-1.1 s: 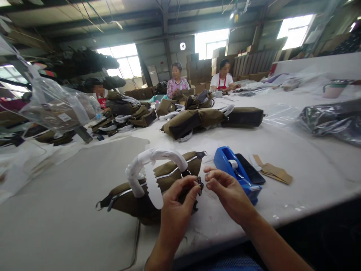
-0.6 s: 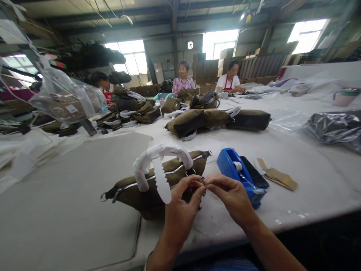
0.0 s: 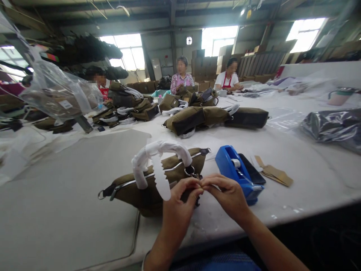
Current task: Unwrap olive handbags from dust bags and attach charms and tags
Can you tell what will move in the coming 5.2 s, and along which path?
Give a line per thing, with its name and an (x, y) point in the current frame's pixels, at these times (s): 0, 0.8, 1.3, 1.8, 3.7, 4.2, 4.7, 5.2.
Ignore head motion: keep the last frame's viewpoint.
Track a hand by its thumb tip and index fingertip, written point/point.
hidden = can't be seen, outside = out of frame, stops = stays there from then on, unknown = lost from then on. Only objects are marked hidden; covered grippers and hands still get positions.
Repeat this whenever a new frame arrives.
leopard-print flower charm with dark tassel: (199, 187) (188, 193) (186, 188) (183, 184) (192, 188) (194, 193) (195, 190) (191, 189)
white tissue wrapping sheet: hidden hidden (202, 144) (207, 123) (182, 187) (190, 217) (201, 216) (196, 212)
left hand: (198, 190)/(198, 184) (196, 191)/(187, 182) unknown
right hand: (205, 184)/(202, 185) (201, 200)/(197, 189) (200, 139)/(206, 139) (220, 127)/(218, 129) (195, 190)/(192, 190) unknown

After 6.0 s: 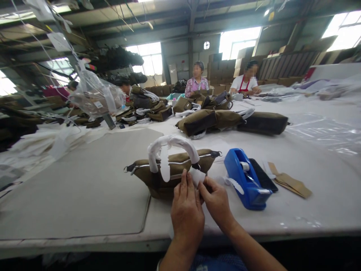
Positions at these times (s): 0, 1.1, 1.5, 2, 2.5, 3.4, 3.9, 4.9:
white tissue wrapping sheet: (197, 179) (197, 201) (195, 197) (195, 199) (195, 201) (195, 201) (195, 202) (197, 204)
strip of clear tape: hidden hidden hidden (263, 178) (264, 206) (199, 178) hidden hidden
left hand: (196, 191)/(190, 172) (201, 192)/(198, 188) (200, 190)/(196, 186) (199, 190)/(196, 185) (200, 191)/(196, 187) (199, 192)/(196, 184) (199, 192)/(197, 191) (204, 191)/(202, 189)
right hand: (197, 182)/(202, 194) (200, 180)/(201, 191) (255, 175)/(253, 177) (273, 187)/(270, 186) (265, 204)/(264, 206) (199, 176)/(210, 186) (213, 176)/(213, 182) (200, 232)/(199, 222)

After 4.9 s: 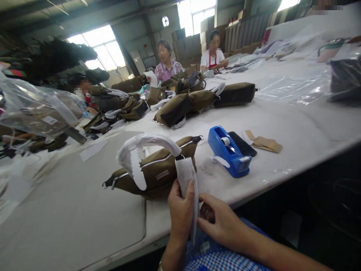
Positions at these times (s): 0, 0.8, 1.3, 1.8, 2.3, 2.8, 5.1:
strip of clear tape: hidden hidden (239, 148) (246, 168) (203, 214) (193, 207) hidden
left hand: (192, 180)/(190, 178) (190, 207)/(185, 200) (191, 206)/(187, 199) (192, 204)/(189, 198) (195, 206)/(189, 195) (194, 211)/(187, 199) unknown
right hand: (197, 219)/(194, 210) (232, 160)/(230, 154) (243, 151)/(243, 150) (246, 169)/(246, 172) (207, 215)/(206, 220) (194, 205)/(197, 205) (263, 135)/(257, 133)

